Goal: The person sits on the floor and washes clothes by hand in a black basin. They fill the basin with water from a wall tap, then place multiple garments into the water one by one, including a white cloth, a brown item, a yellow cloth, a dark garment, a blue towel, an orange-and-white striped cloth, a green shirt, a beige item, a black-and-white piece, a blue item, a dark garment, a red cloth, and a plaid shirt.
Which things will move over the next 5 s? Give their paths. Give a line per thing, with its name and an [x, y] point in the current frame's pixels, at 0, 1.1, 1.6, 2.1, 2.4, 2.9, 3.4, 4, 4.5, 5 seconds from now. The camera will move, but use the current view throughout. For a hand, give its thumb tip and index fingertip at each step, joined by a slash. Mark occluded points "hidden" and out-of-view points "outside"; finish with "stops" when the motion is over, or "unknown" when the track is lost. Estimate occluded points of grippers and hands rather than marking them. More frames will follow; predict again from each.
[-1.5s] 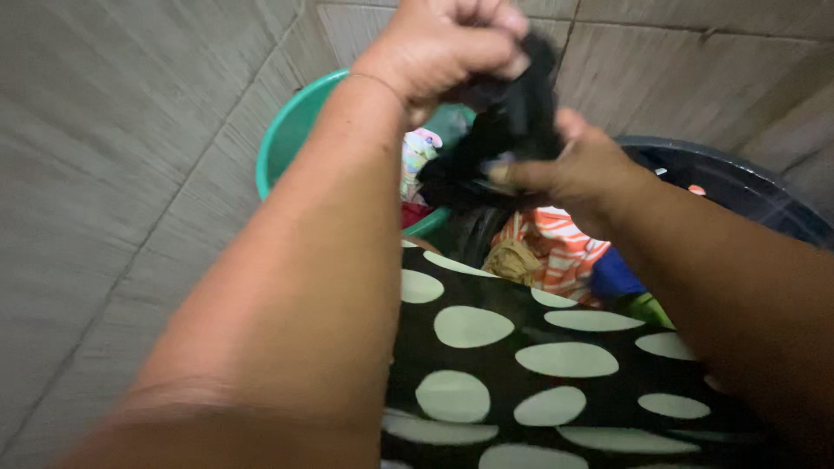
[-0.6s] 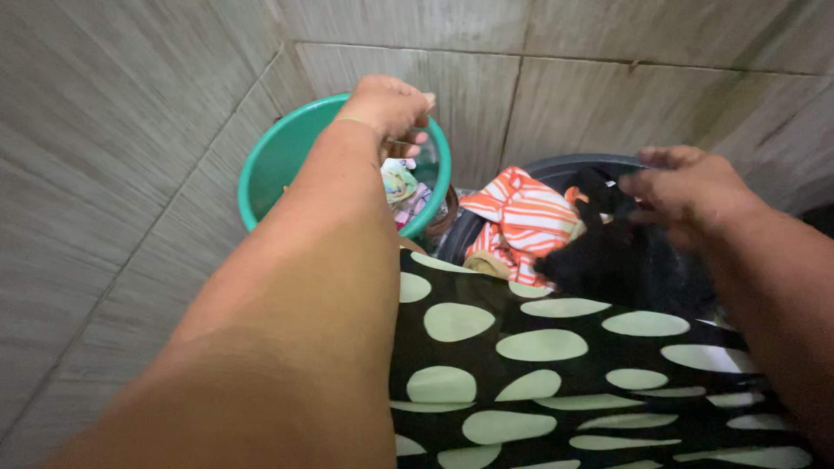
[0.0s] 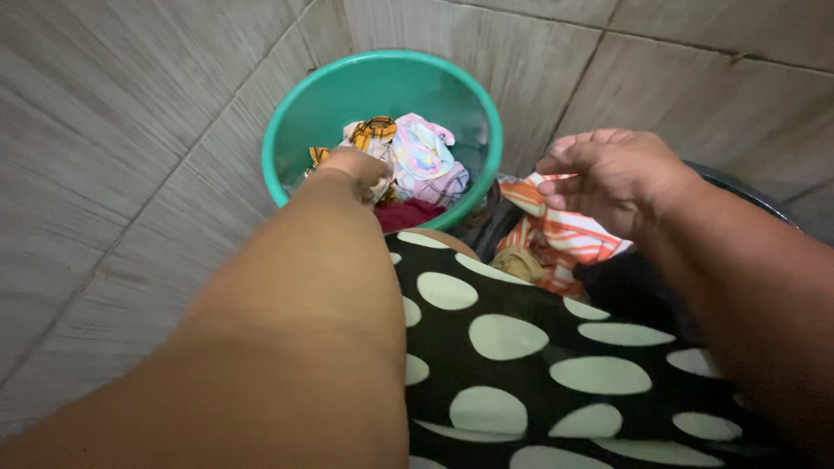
crimson red cloth: [407, 215] [407, 215] [410, 202] [431, 159] [488, 95] [576, 147] [605, 148] [665, 234] [668, 241] [676, 247]
left hand: [391, 172]/[376, 177] [400, 223]/[398, 202] [384, 208]/[381, 196] [415, 126]/[407, 126] [494, 6]/outside [516, 143]/[518, 107] [484, 138]/[494, 140] [689, 72]/[661, 53] [606, 111]/[593, 93] [611, 131]/[599, 122]
right hand: [563, 150]/[561, 149] [573, 156]/[567, 154] [595, 111]/[561, 143] [577, 119]/[552, 145] [531, 152]/[547, 120] [602, 139]/[582, 138] [677, 139]/[675, 130] [816, 223]/[829, 218] [646, 297]/[643, 232] [730, 238]/[726, 206]

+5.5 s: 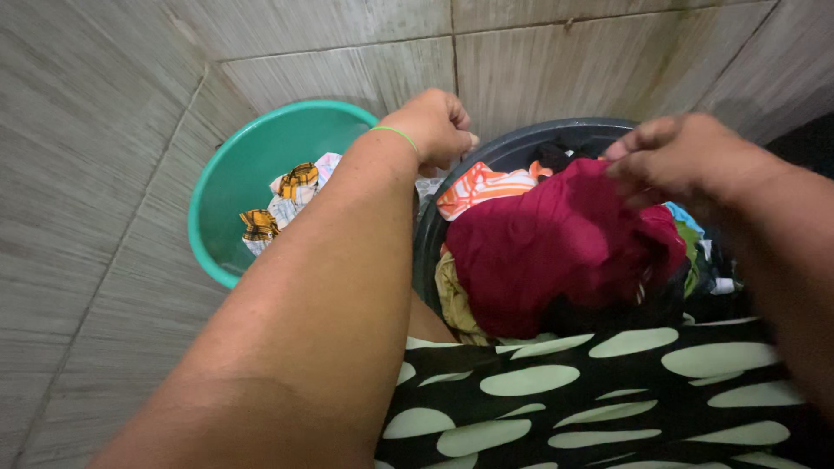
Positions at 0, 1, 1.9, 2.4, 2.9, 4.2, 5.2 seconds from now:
crimson red cloth: [563, 245] [530, 272] stops
white and orange plaid shirt: [283, 208] [283, 208] [283, 208] [296, 220] [291, 219] [474, 157] [602, 137]
left hand: [473, 144]/[463, 135] [372, 166]/[361, 172] [336, 252]/[330, 242] [326, 242]/[298, 243] [311, 232]/[291, 232] [400, 190]/[399, 179] [487, 201]/[476, 110]
right hand: [613, 167]/[609, 158] [560, 186]/[558, 181] [511, 233]/[508, 230] [513, 214]/[508, 215] [530, 226]/[524, 224] [557, 101]/[563, 110] [659, 77]/[678, 63]

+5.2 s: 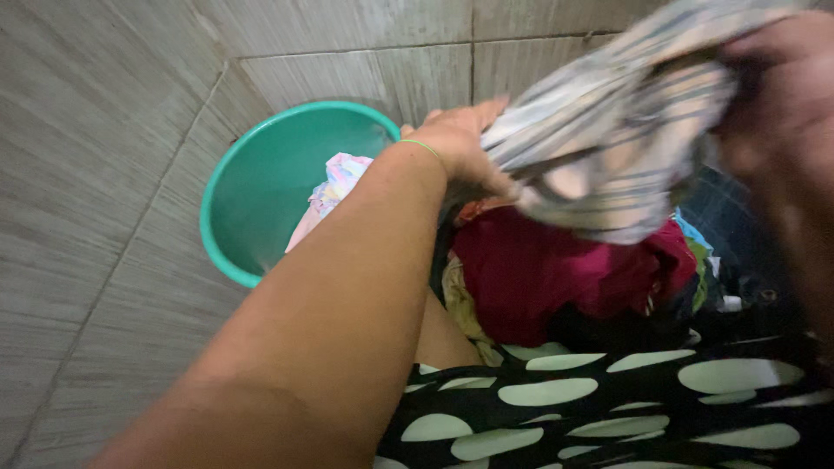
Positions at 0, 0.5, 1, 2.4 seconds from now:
white and orange plaid shirt: [619, 137] [556, 203] [604, 177] [608, 198]
left hand: [497, 197]/[489, 106] [473, 189]/[468, 144] [408, 170]/[396, 143] [391, 234]/[384, 181]
right hand: [670, 84]/[689, 72] [594, 226]/[595, 180] [677, 148]/[689, 149] [446, 239]/[422, 204]

